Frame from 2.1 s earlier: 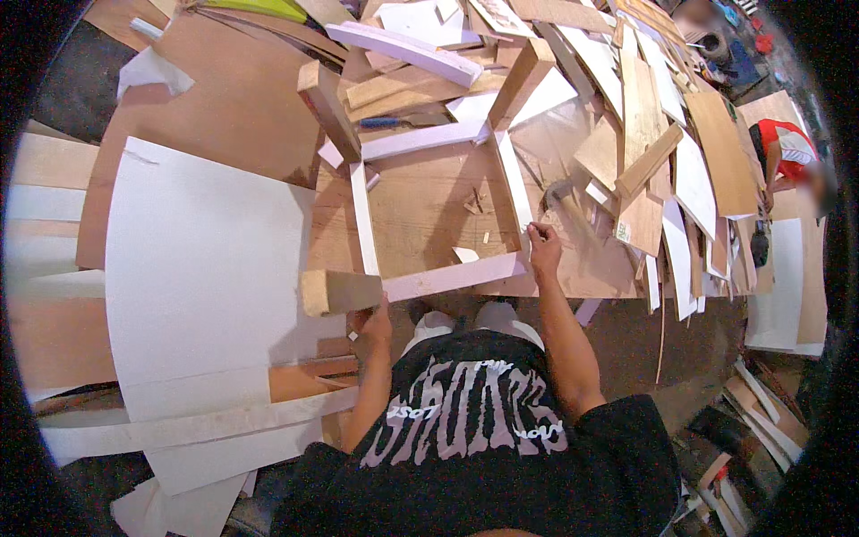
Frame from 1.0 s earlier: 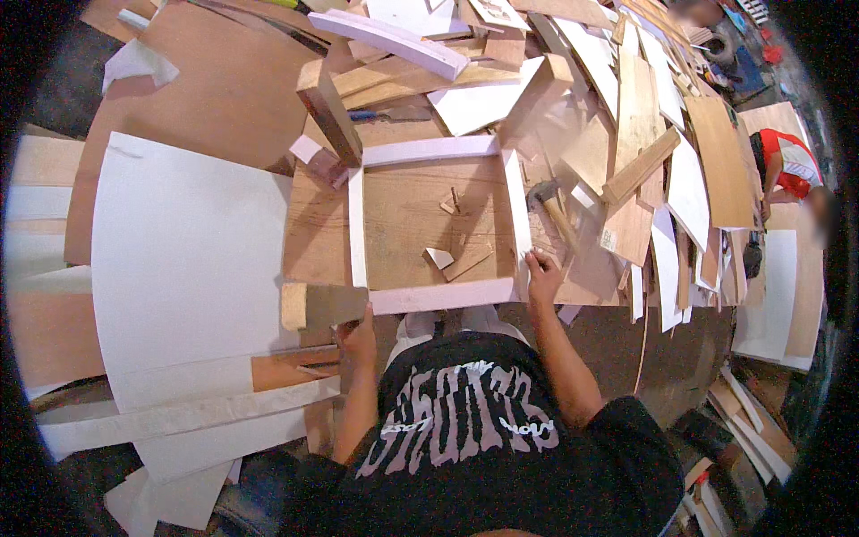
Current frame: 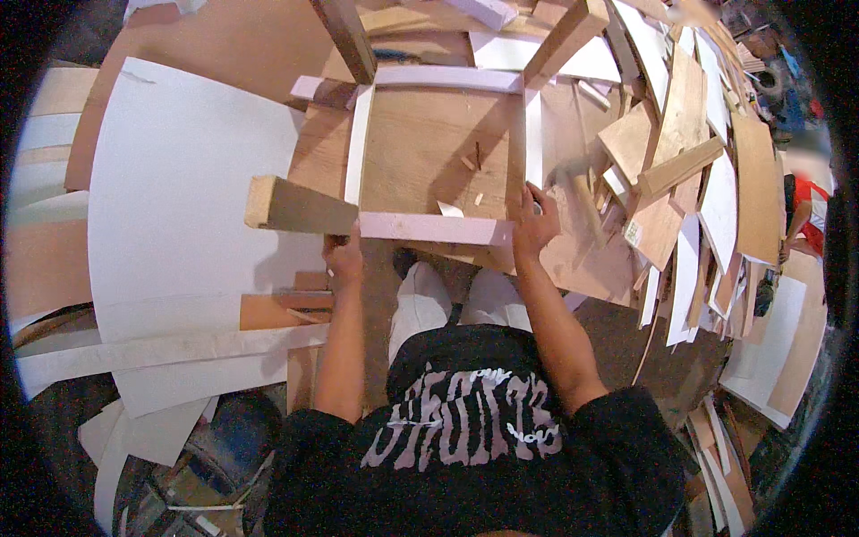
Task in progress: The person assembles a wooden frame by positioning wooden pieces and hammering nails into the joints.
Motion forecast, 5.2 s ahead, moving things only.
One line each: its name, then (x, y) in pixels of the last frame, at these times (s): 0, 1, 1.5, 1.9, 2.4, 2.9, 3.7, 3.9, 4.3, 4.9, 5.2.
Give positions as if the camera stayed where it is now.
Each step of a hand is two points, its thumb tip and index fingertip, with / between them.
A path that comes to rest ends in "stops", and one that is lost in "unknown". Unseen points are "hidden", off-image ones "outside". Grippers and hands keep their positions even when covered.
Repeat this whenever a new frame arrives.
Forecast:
wooden frame with legs: (438, 158) (431, 148) (442, 146) (440, 141) (438, 143) (435, 145) (431, 158) stops
claw hammer: (580, 192) (580, 192) (580, 192) (580, 192) (580, 192) (580, 192) (580, 192) (580, 192) (574, 176) (519, 231) (435, 240)
small wooden shim: hidden hidden hidden hidden hidden (517, 286) (470, 271) (491, 265) (416, 235) (361, 215) (412, 245)
left hand: (355, 220)/(340, 216) (337, 214)/(326, 212) (344, 207)/(331, 201) (345, 204)/(330, 196) (345, 207)/(327, 200) (354, 215)/(343, 212) (462, 276)/(468, 263) (479, 268)/(483, 259) (417, 240)/(412, 234) (362, 221)/(357, 214) (400, 248)/(396, 235)
right hand: (527, 190)/(530, 185) (557, 234)/(558, 232) (447, 245)/(455, 244) (465, 259)/(475, 251) (459, 265)/(466, 256) (513, 286)/(519, 281) (474, 272)/(479, 266) (495, 266)/(500, 259) (577, 189)/(593, 167) (513, 258)/(506, 243) (421, 256)/(426, 241)

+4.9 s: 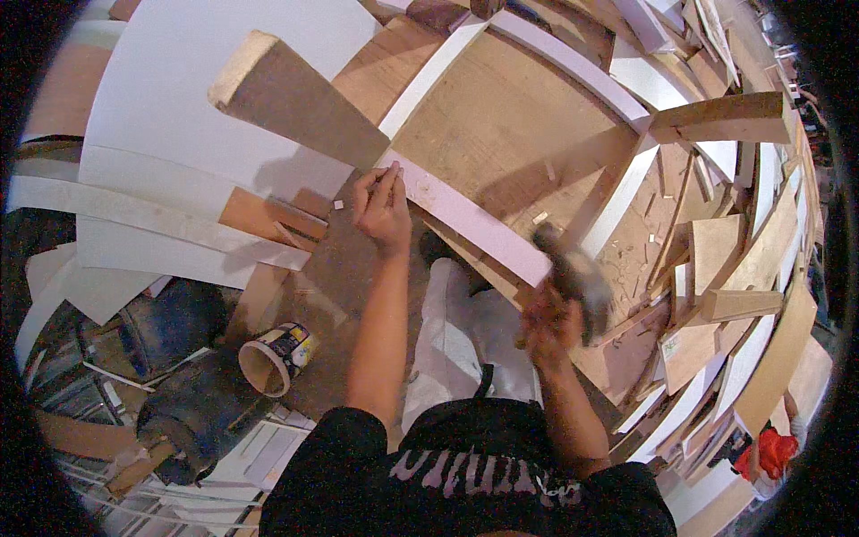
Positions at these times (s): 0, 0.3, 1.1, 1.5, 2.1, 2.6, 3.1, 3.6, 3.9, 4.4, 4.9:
wooden frame with legs: (503, 148) (503, 148) (503, 148) (480, 152) (462, 149) (478, 141) stops
claw hammer: (564, 279) (471, 242) (452, 215) (426, 194) (431, 194) (423, 206) (419, 203) (408, 230) (402, 220) (410, 221) (410, 218)
small wooden shim: (397, 166) (440, 233) (406, 192) (378, 163) stops
left hand: (395, 175)/(394, 163) (424, 228)/(427, 212) (330, 199)/(321, 171) (374, 168)/(391, 134) (384, 167)/(386, 125) (391, 138)/(401, 141) (383, 154)/(392, 155) (385, 158)/(391, 163) (387, 157)/(390, 159) (386, 153)/(391, 156) (387, 149)/(391, 152)
right hand: (542, 306)/(541, 283) (443, 251)/(459, 237) (403, 195)/(431, 197) (384, 171)/(409, 181) (379, 163)/(404, 178) (387, 177)/(403, 192) (387, 165)/(401, 176) (393, 223)/(412, 219) (382, 214)/(404, 207) (390, 215)/(403, 207) (387, 205)/(404, 199)

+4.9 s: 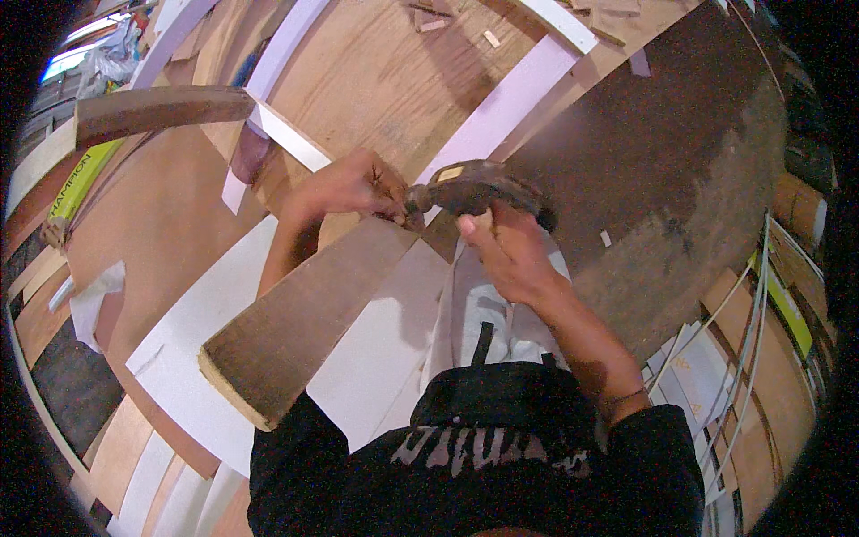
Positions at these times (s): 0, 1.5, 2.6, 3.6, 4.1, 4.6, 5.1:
wooden frame with legs: (383, 110) (379, 119) (397, 70) (372, 40) (300, 32) (262, 48) (262, 45)
claw hammer: (476, 195) (468, 197) (617, 57) outside hidden hidden hidden
left hand: (394, 213)/(400, 208) (390, 224)/(393, 217) (435, 246)/(403, 224) (377, 254)/(390, 217) (355, 326)/(377, 283) (455, 246)/(418, 226) (453, 192)/(414, 183)
right hand: (457, 221)/(454, 199) (450, 221)/(455, 221) (588, 58)/(600, 49) outside unknown

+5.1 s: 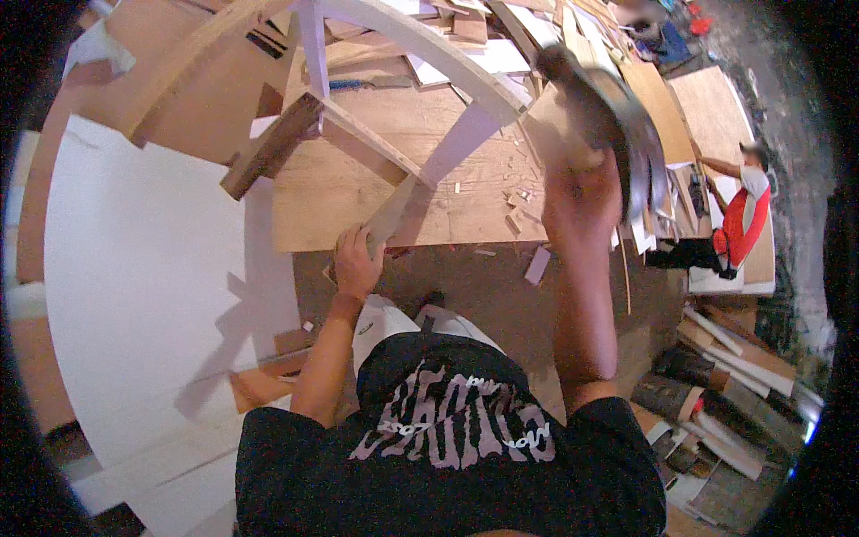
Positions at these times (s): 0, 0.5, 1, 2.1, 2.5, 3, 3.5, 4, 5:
wooden frame with legs: (396, 101) (408, 124) (415, 131) (426, 137) stops
claw hammer: (597, 134) (496, 258) (442, 218) (431, 213) (426, 235) (420, 240) (421, 240) (443, 230) (404, 235)
left hand: (380, 245)/(365, 224) (427, 197)/(407, 181) (397, 202)/(382, 195) (395, 203)/(391, 192) (393, 203)/(390, 194) (394, 204)/(391, 195) (395, 204)/(391, 196) (395, 204)/(392, 195) (382, 227)/(367, 227)
right hand: (543, 138)/(559, 120) (486, 270)/(486, 266) (444, 221)/(440, 195) (435, 224)/(421, 185) (435, 247)/(414, 207) (434, 247)/(409, 214) (438, 243)/(414, 210) (460, 231)/(434, 202) (423, 239)/(402, 209)

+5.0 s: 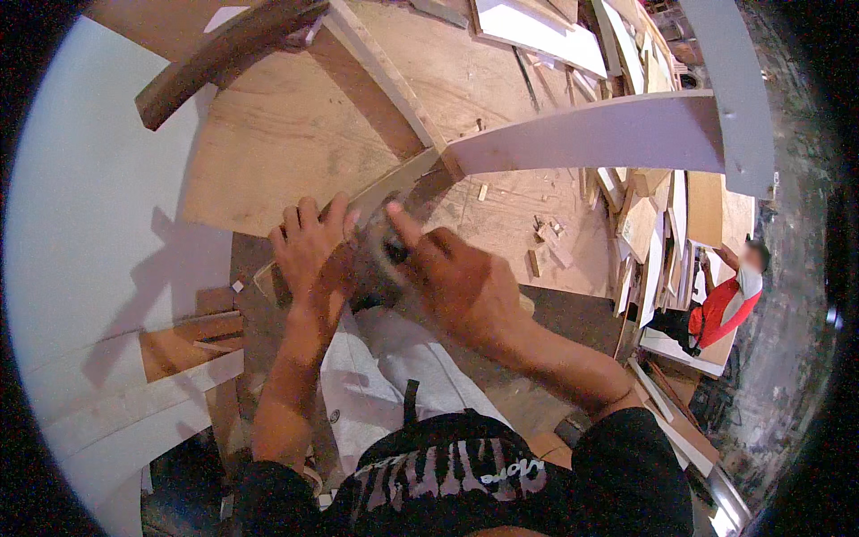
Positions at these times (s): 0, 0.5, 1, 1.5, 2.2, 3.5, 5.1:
claw hammer: (389, 252) (405, 214) (393, 228) (407, 212) (393, 217) (364, 223) (469, 332)
left hand: (354, 214)/(331, 207) (357, 222)/(353, 182) (356, 224)/(352, 186) (349, 214)/(348, 186) (362, 215)/(349, 186) (354, 230)/(347, 190) (438, 170)/(423, 164)
right hand: (417, 265)/(400, 208) (428, 236)/(416, 185) (423, 242)/(415, 183) (429, 229)/(422, 179) (428, 233)/(421, 180) (405, 231)/(398, 178) (465, 342)/(471, 306)

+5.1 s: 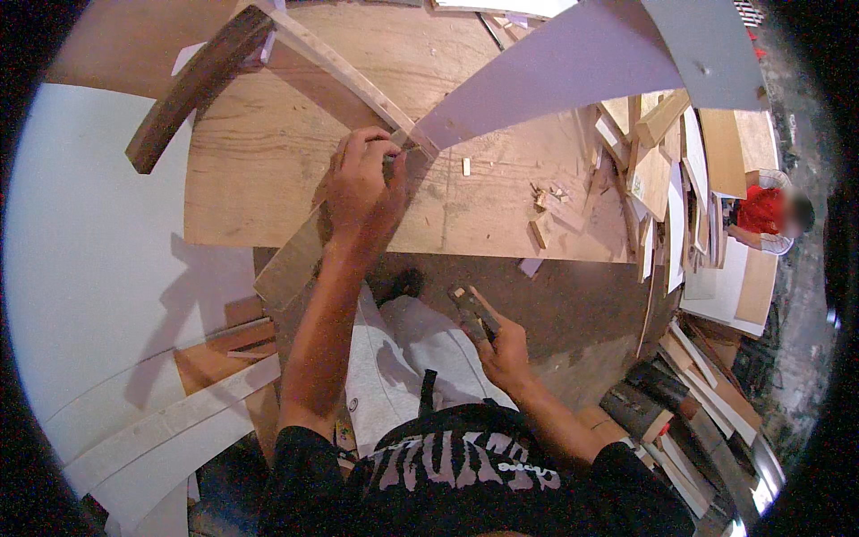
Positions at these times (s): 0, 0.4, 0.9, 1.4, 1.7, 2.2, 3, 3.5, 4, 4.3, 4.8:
claw hammer: (474, 315) (483, 317) (478, 320) (465, 334) (441, 351) (409, 368) (416, 373) (413, 372) (419, 365) (420, 284) (418, 202)
bunch of nails: (389, 166) (396, 170) (380, 168) (389, 162) (389, 161) (386, 164) (375, 152) (380, 150) (389, 149) stops
left hand: (408, 154)/(394, 151) (405, 164)/(401, 150) (406, 164)/(400, 152) (403, 155)/(406, 147) (402, 158)/(407, 149) (399, 157)/(405, 151) (393, 144)/(402, 141) (392, 144)/(402, 142) (407, 148)/(408, 131) (402, 146)/(400, 130) (407, 157)/(402, 126)
right hand: (471, 326)/(473, 288) (476, 326)/(481, 294) (470, 329)/(473, 313) (453, 340)/(460, 339) (425, 355)/(431, 366) (400, 368)/(394, 377) (403, 369)/(403, 377) (399, 369)/(398, 377) (405, 364)/(407, 366) (409, 290)/(438, 253) (409, 216)/(433, 172)

